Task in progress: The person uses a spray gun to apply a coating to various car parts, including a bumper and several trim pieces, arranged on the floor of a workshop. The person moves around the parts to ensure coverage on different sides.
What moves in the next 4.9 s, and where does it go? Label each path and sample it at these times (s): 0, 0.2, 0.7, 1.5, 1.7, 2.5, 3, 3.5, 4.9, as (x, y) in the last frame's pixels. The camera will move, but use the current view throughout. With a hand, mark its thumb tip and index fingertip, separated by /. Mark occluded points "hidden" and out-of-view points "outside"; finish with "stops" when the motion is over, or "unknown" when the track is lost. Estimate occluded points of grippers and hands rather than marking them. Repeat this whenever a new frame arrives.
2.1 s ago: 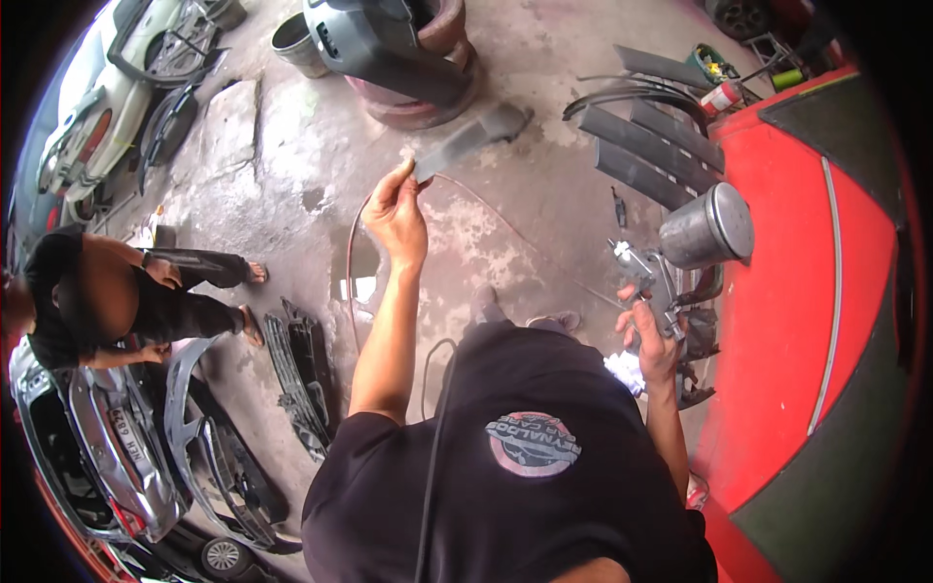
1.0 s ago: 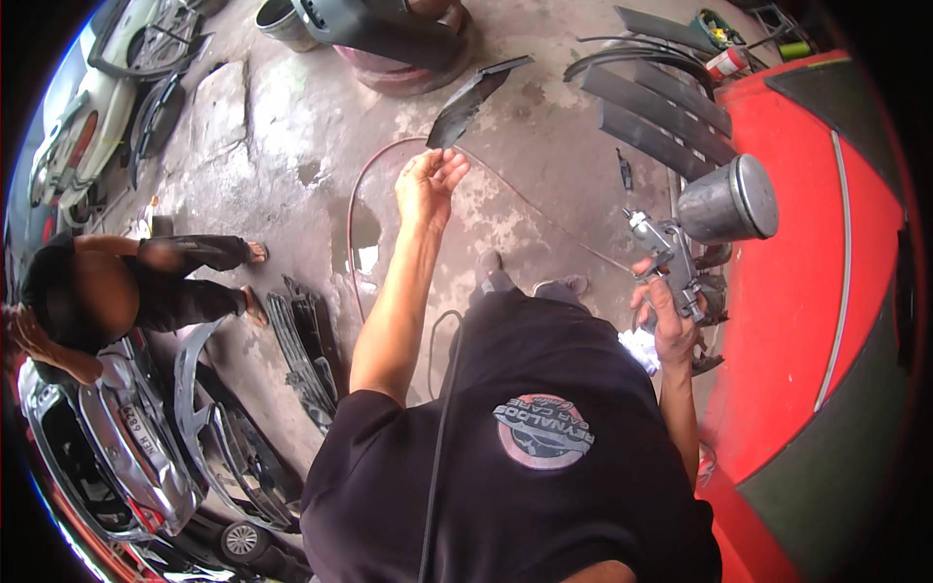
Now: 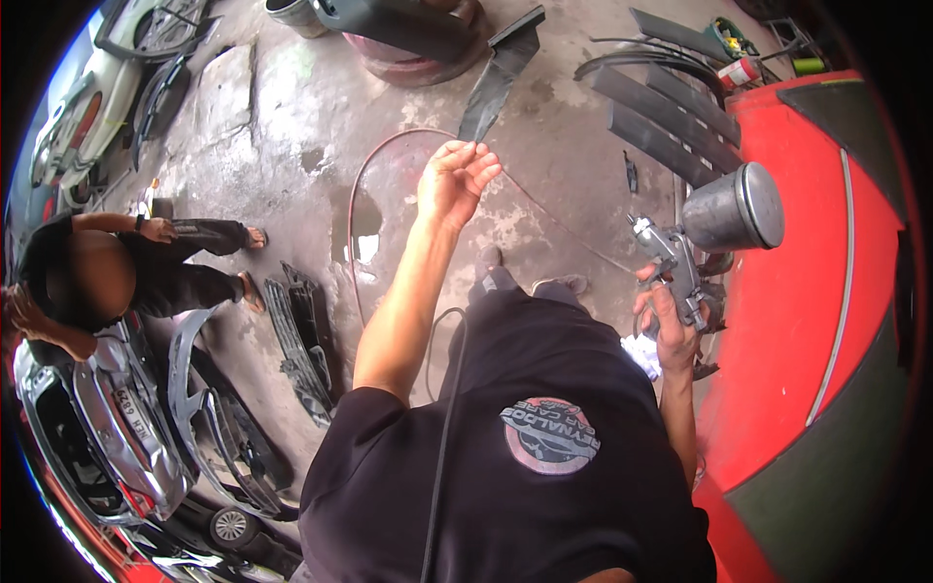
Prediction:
metal spray gun with cup: (690, 245) (689, 244) (682, 235) (662, 192) (629, 167) (623, 131) (639, 130) (633, 150) (614, 140)
curved dark plastic trim piece: (499, 73) (501, 75) (499, 80) (515, 89) (525, 88) (544, 103) (555, 108) (526, 99) (516, 114)
left hand: (467, 146)/(465, 146) (467, 146)/(470, 146) (465, 148)/(466, 148) (472, 149)/(471, 147) (478, 148)/(480, 146) (484, 167)/(485, 164) (492, 172)/(492, 167) (459, 148)/(457, 138) (463, 134)/(462, 128)
right hand: (661, 286)/(648, 274) (661, 286)/(650, 274) (655, 277)/(642, 269) (624, 249)/(614, 240) (594, 221)/(589, 211) (590, 173)/(596, 158) (602, 171)/(604, 167) (600, 205)/(595, 200) (588, 201)/(584, 205)

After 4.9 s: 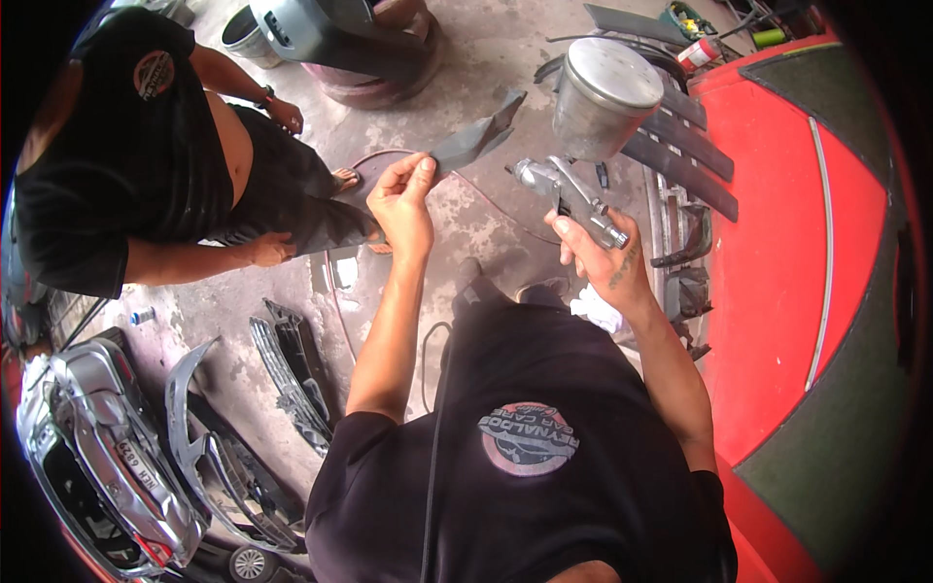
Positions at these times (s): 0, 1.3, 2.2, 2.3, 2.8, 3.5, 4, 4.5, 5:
metal spray gun with cup: (580, 157) (694, 271) (742, 318) (739, 319) (741, 312) (741, 264) (751, 271) (724, 253) (739, 303)
curved dark plastic trim piece: (478, 137) (594, 140) (695, 207) (698, 207) (703, 200) stops
left hand: (428, 164)/(426, 157) (549, 120)/(559, 114) (686, 179)/(690, 176) (688, 176)/(692, 174) (691, 157)/(694, 158) (698, 164)/(705, 161) (694, 174)/(699, 173) (692, 179)/(693, 177) (688, 161)/(691, 162)
right hand: (560, 223)/(555, 226) (667, 303)/(659, 303) (724, 337)/(714, 340) (722, 332)/(712, 335) (723, 309)/(712, 306) (718, 270)/(711, 275) (729, 270)/(728, 273) (702, 262)/(699, 262) (717, 294)/(710, 294)

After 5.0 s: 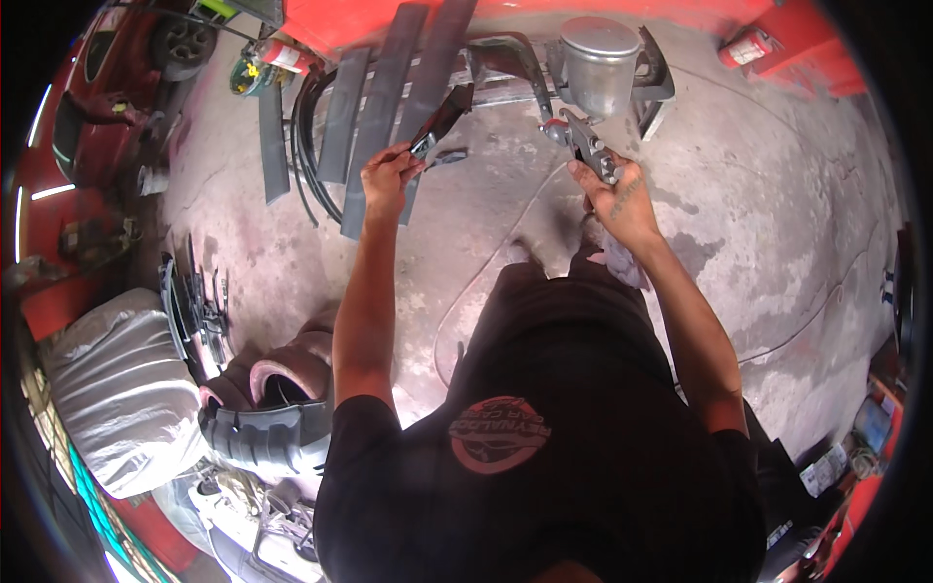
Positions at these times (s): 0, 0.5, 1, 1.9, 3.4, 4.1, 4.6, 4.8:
metal spray gun with cup: (590, 111) (566, 120) (513, 110) (539, 120) (632, 150) (625, 160) (589, 183) (574, 178)
curved dark plastic trim piece: (443, 118) (401, 117) (408, 134) (453, 100) (446, 141) (483, 77) (476, 62) (474, 62)
left hand: (406, 154)/(407, 144) (390, 124)/(388, 116) (370, 110)/(367, 110) (418, 119)/(418, 118) (409, 170)/(411, 169) (464, 96)/(463, 95) (459, 70)/(459, 68) (458, 68)/(457, 66)
right hand: (576, 169)/(578, 164) (553, 191)/(566, 173) (511, 184)/(516, 170) (527, 183)/(537, 170) (608, 189)/(607, 194) (615, 189)/(613, 175) (574, 204)/(574, 189) (559, 197)/(560, 183)

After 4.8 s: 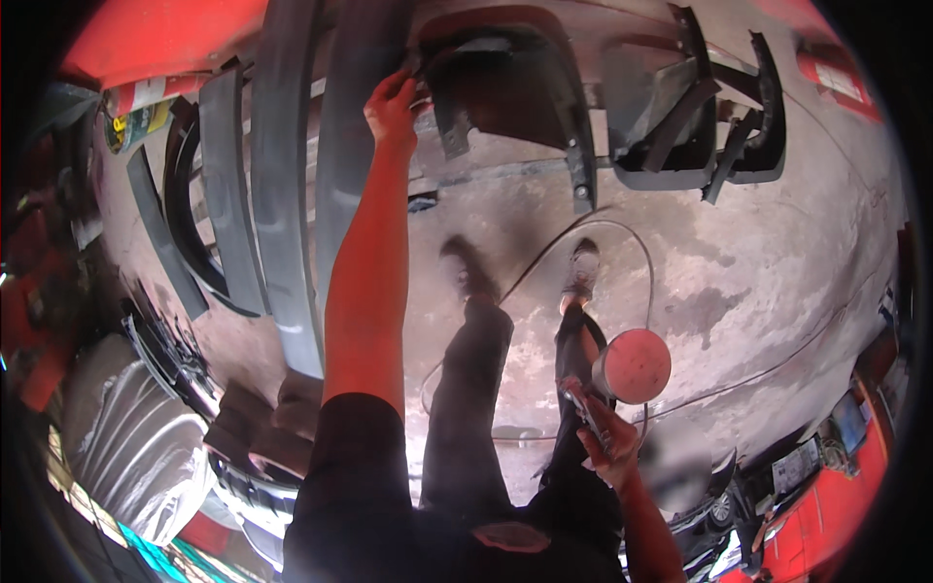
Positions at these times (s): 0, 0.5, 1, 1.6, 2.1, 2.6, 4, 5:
metal spray gun with cup: (612, 391) (625, 346) (653, 161) (598, 154) (625, 280) (598, 301) hidden hidden
small black plastic trim bracket: (421, 203) (421, 203) (421, 203) (421, 203) (417, 204) (431, 230) (530, 350) hidden
left hand: (408, 80)/(407, 71) (443, 210)/(444, 195) (478, 284)/(479, 280) (462, 309)/(464, 304) (414, 222)/(404, 207) (433, 249)/(423, 249) (398, 322)/(413, 255) unknown
right hand: (581, 432)/(589, 395) (592, 386)/(599, 355) (595, 230)/(611, 202) (548, 262)/(551, 206) (584, 333)/(587, 306) (577, 354)/(574, 320) outside/(777, 552) unknown

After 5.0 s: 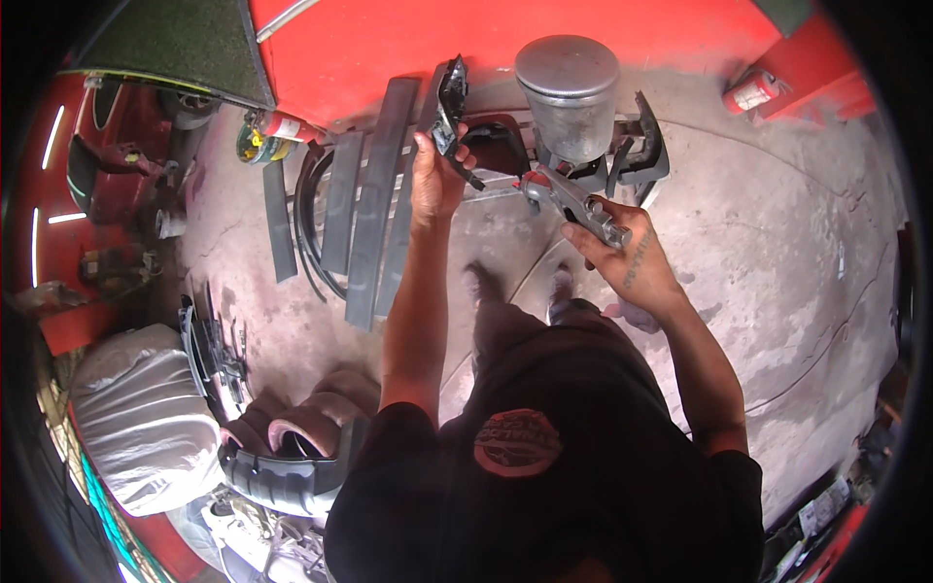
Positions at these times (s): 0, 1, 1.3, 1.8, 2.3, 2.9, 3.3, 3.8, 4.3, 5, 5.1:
metal spray gun with cup: (569, 154) (557, 159) (576, 171) (553, 184) (508, 179) (516, 142) (525, 187) (545, 163) (545, 160) (567, 176) (584, 186)
small black plastic trim bracket: (450, 114) (410, 128) (404, 139) (418, 157) (419, 159) (425, 165) (426, 163) (424, 158) stops
left hand: (418, 135)/(448, 125) (419, 149)/(416, 130) (406, 154)/(410, 144) (414, 162)/(414, 158) (417, 165)/(408, 161) (417, 175)/(414, 169) (413, 176)/(410, 171) (418, 180)/(415, 172) (413, 171)/(410, 170) (404, 171)/(401, 173) (403, 173)/(401, 175)
right hand: (568, 229)/(573, 214) (549, 227)/(558, 209) (557, 240)/(566, 221) (544, 259)/(551, 241) (518, 259)/(525, 229) (522, 226)/(526, 193) (523, 261)/(529, 244) (533, 236)/(541, 224) (530, 231)/(545, 215) (554, 240)/(558, 230) (570, 242)/(571, 238)

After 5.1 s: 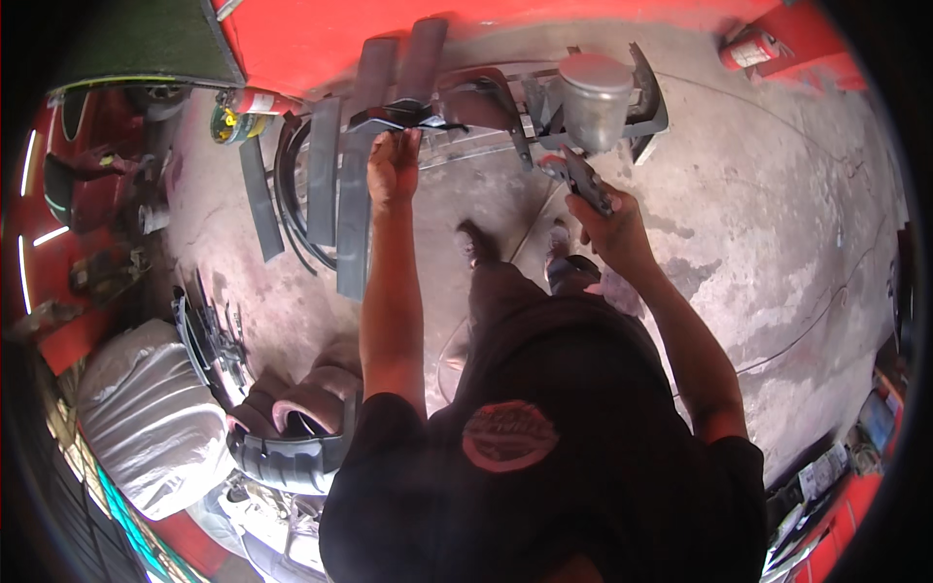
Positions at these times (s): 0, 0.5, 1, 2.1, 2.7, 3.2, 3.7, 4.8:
metal spray gun with cup: (586, 143) (615, 225) (602, 237) (486, 228) (491, 230) (483, 224) (465, 245) (723, 327)
small black plastic trim bracket: (402, 115) (478, 120) (478, 118) hidden hidden hidden hidden hidden
long gray door trim panel: (418, 80) (418, 80) (418, 80) (394, 150) (414, 143) (429, 162) stops
left hand: (385, 137)/(383, 139) (476, 128)/(475, 126) (495, 114)/(493, 112) (405, 215)/(393, 214) (399, 217)/(397, 219) (379, 237)/(373, 235) (377, 253)/(373, 248) (494, 243)/(496, 242)
right hand: (574, 204)/(574, 200) (596, 259)/(591, 255) (583, 268)/(583, 253) (476, 266)/(476, 258) (484, 268)/(480, 249) (479, 260)/(478, 255) (462, 279)/(458, 260) (701, 341)/(701, 342)

